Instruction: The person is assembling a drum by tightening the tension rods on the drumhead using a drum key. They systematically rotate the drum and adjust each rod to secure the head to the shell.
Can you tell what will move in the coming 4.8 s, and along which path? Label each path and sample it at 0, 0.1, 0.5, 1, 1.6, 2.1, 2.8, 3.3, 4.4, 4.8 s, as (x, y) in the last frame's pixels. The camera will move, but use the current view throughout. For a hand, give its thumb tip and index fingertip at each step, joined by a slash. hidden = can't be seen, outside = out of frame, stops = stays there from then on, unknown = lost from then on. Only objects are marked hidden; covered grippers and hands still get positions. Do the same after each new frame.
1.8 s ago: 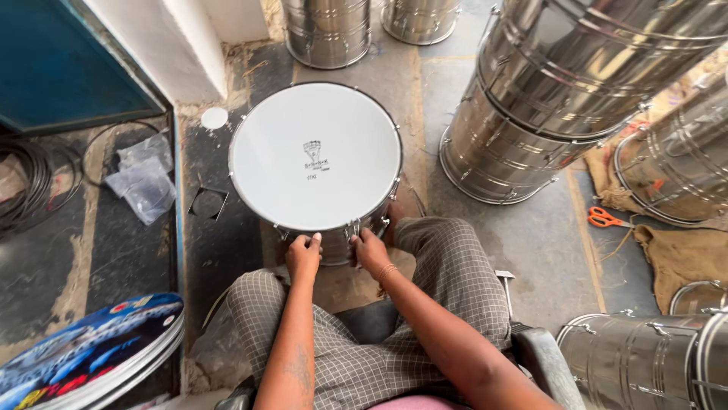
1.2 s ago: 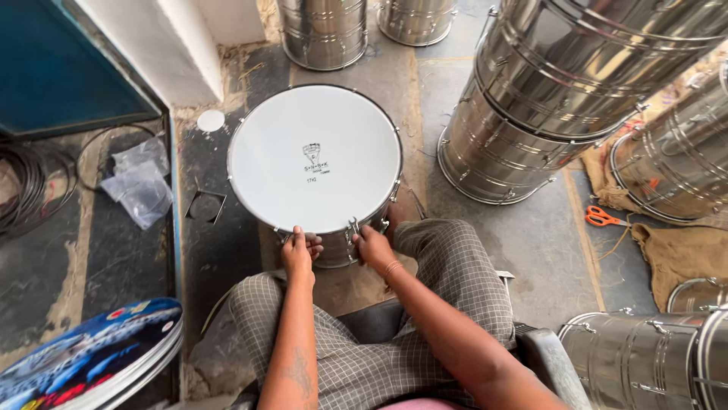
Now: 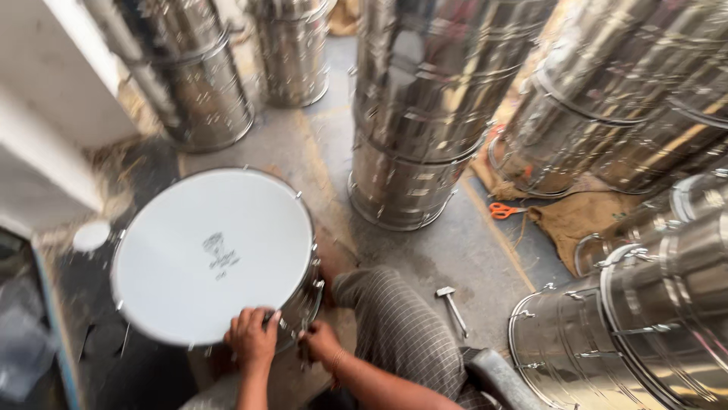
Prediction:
small metal wrench: (305, 334) (305, 339) (292, 355) (292, 343) (294, 350) (297, 356) (302, 365) hidden (291, 360) (298, 346)
right hand: (300, 332)/(300, 331) (299, 342)/(299, 341) (286, 372)/(289, 366) (288, 349)/(286, 350) (292, 360)/(293, 360) (306, 333)/(309, 333) (295, 373)/(296, 373) (277, 349)/(279, 346) (288, 376)/(289, 368) (277, 343)/(275, 344)

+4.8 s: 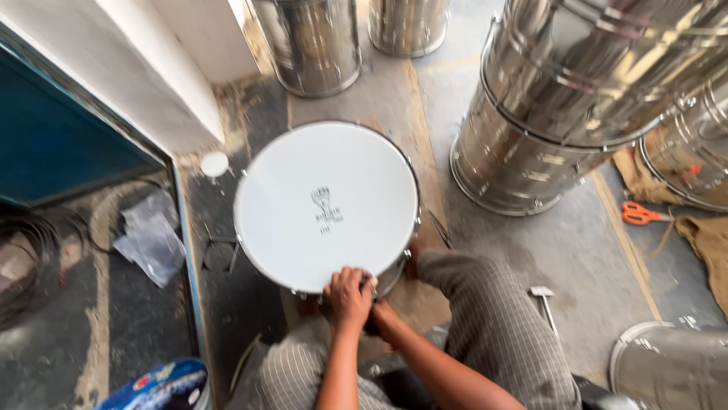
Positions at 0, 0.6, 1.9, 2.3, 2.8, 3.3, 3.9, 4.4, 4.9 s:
small metal wrench: (378, 305) (389, 289) hidden (390, 296) (384, 302) (378, 309) (387, 290) (375, 303) (385, 285)
right hand: (361, 298)/(357, 298) (388, 300)/(391, 288) (368, 313)/(369, 306) (394, 317)/(397, 314) (371, 307)/(370, 307) (376, 316)/(375, 316) (397, 295)/(399, 288) (366, 311)/(362, 310) (393, 296)/(398, 298)

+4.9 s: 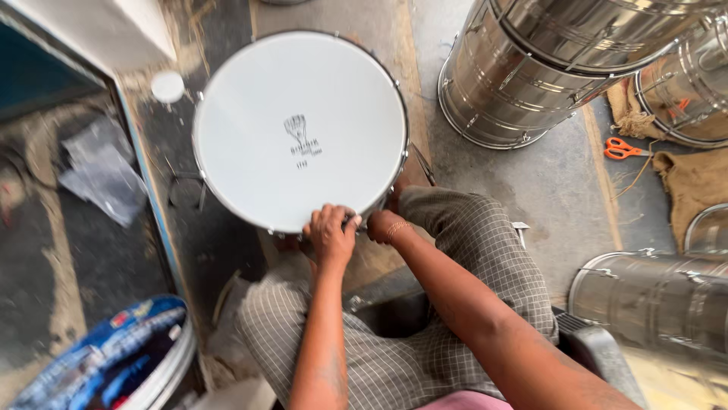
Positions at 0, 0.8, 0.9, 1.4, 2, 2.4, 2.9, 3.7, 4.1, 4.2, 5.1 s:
small metal wrench: (364, 225) (361, 229) (360, 230) hidden hidden hidden hidden (348, 230) (351, 169) (352, 147) hidden
left hand: (359, 219)/(350, 216) (357, 218)/(349, 215) (357, 218)/(349, 215) (358, 217)/(350, 214) (358, 217)/(349, 214) (358, 216)/(349, 214) (348, 212)/(340, 210) (347, 217)/(339, 214) (345, 217)/(337, 214) (342, 215)/(334, 212) (332, 217)/(327, 209)
right hand: (372, 236)/(377, 239) (351, 252)/(353, 246) (368, 240)/(374, 240) (343, 249)/(339, 251) (357, 241)/(360, 238) (361, 250)/(359, 255) (333, 239)/(338, 244) (360, 244)/(356, 244) (370, 248)/(367, 248) (369, 169)/(363, 171) outside

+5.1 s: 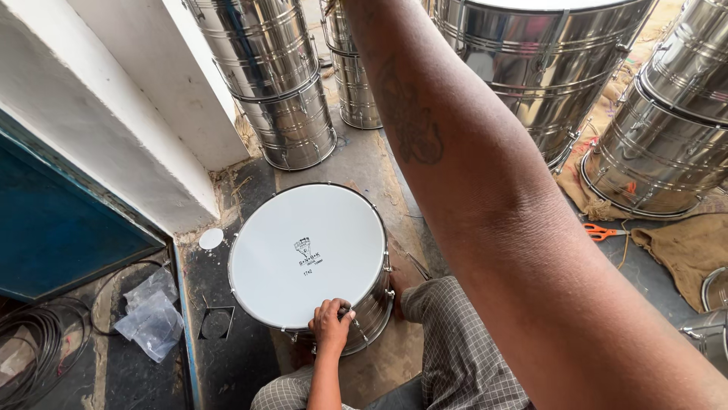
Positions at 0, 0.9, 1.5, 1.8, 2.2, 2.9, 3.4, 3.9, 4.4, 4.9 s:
small metal wrench: hidden (372, 161) (379, 327) (377, 336) (376, 336) (374, 338) (373, 340) (377, 338) (380, 336) (383, 335)
right hand: (362, 39)/(354, 41) (375, 160)/(369, 170) (381, 333)/(381, 338) (383, 345)/(383, 345) (383, 345)/(382, 345) (381, 348)/(381, 347) (382, 350)/(382, 350) (384, 314)/(388, 321) (380, 258)/(380, 260) (392, 354)/(392, 352)

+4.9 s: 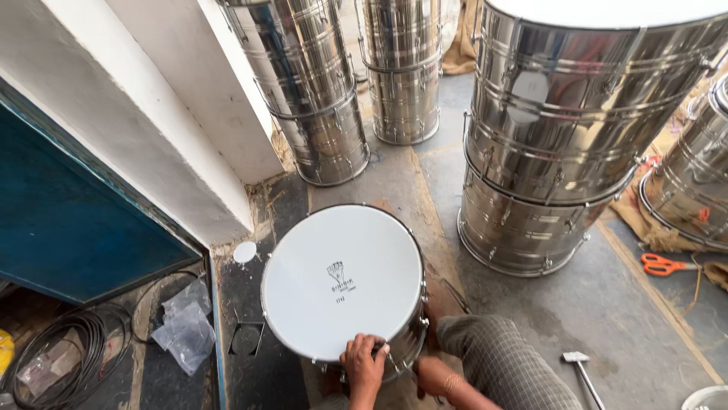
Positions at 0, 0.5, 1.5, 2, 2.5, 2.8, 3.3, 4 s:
small metal wrench: (409, 369) (409, 380) (405, 375) (403, 372) (408, 372) (412, 371) (411, 384) hidden
right hand: (419, 391)/(419, 388) (421, 407)/(420, 396) (384, 380)/(388, 376) (394, 381)/(400, 385) (420, 386)/(424, 395) (411, 383)/(414, 390) (407, 390)/(406, 391) (401, 381)/(401, 381)

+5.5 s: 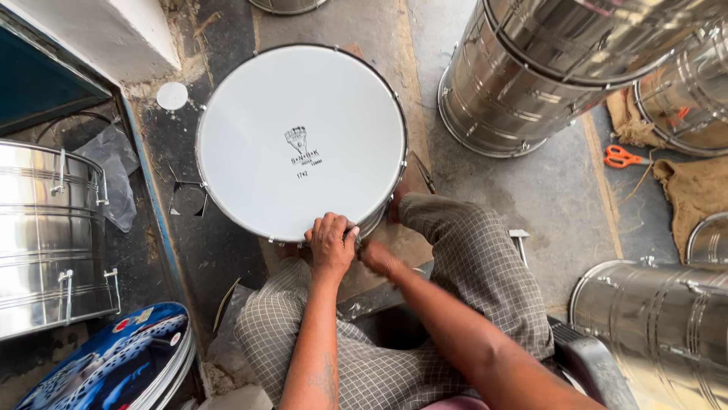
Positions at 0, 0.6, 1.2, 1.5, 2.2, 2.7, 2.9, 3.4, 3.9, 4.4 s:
steel drum with white logo drumhead: (300, 145) (287, 156) (282, 166) (281, 159) (288, 165) stops
small metal wrench: hidden (385, 203) (390, 133) (377, 201) (375, 220) (383, 220) (374, 246) (370, 242) (367, 239) hidden
left hand: (357, 232)/(350, 228) (244, 219)/(237, 228) (330, 241)/(330, 249) (327, 230)/(315, 230) (337, 244)/(329, 239) (335, 236)/(328, 233) (355, 239)/(342, 231) (360, 238)/(351, 233) stops
right hand: (355, 261)/(357, 257) (370, 205)/(374, 211) (379, 144)/(392, 142) (379, 207)/(374, 214) (360, 232)/(362, 239) (373, 229)/(371, 231) (370, 253)/(370, 251) (341, 259)/(343, 257) (375, 236)/(379, 234) (337, 258)/(337, 259)

